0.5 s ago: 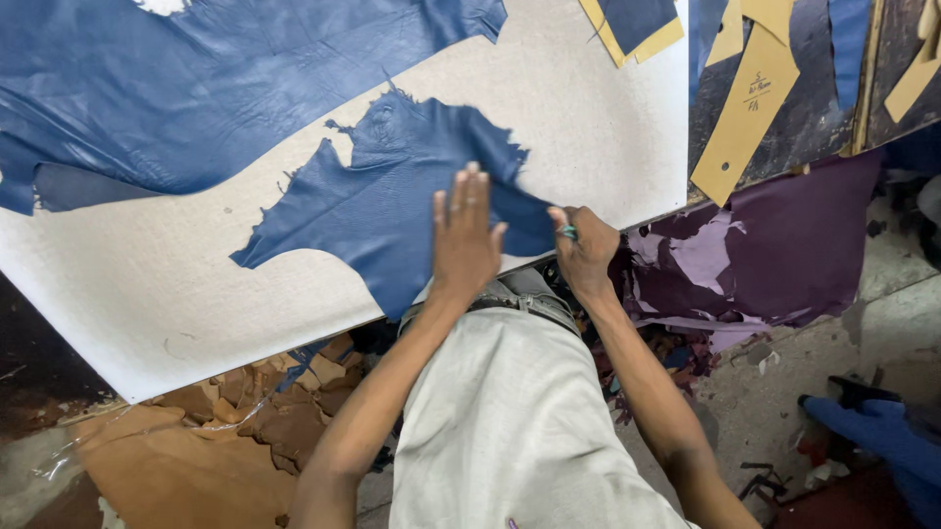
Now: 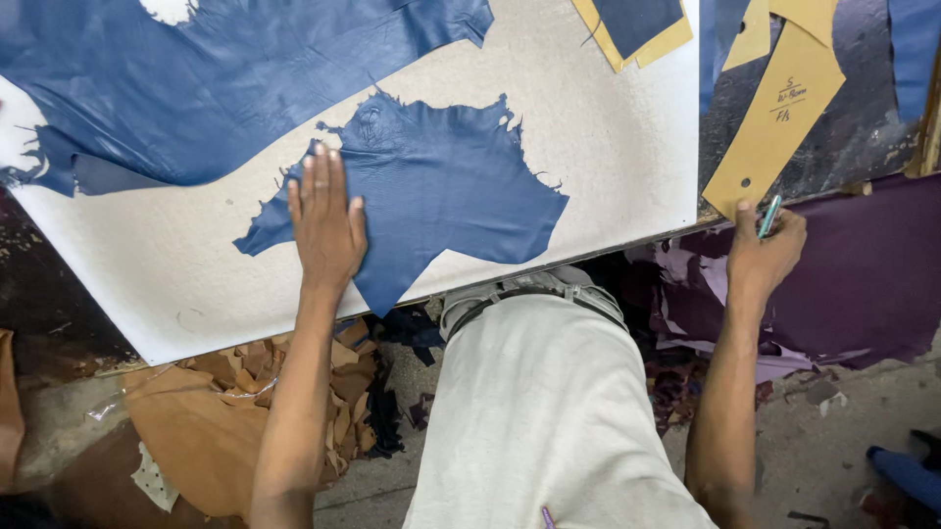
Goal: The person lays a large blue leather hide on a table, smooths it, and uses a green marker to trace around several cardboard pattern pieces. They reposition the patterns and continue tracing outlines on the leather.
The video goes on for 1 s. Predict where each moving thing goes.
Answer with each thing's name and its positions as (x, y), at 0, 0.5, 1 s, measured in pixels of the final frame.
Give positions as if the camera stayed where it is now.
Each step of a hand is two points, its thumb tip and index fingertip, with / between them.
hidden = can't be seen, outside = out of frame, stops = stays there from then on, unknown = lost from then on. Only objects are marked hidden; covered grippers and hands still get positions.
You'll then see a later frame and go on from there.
long yellow cardboard pattern piece: (775, 118) (776, 114) (885, 155)
green marker: (769, 217) (760, 217) (876, 283)
left hand: (362, 196)/(339, 152) (538, 219)/(528, 168) (330, 232)/(284, 205)
right hand: (742, 200)/(768, 216) (738, 186)/(747, 190) outside

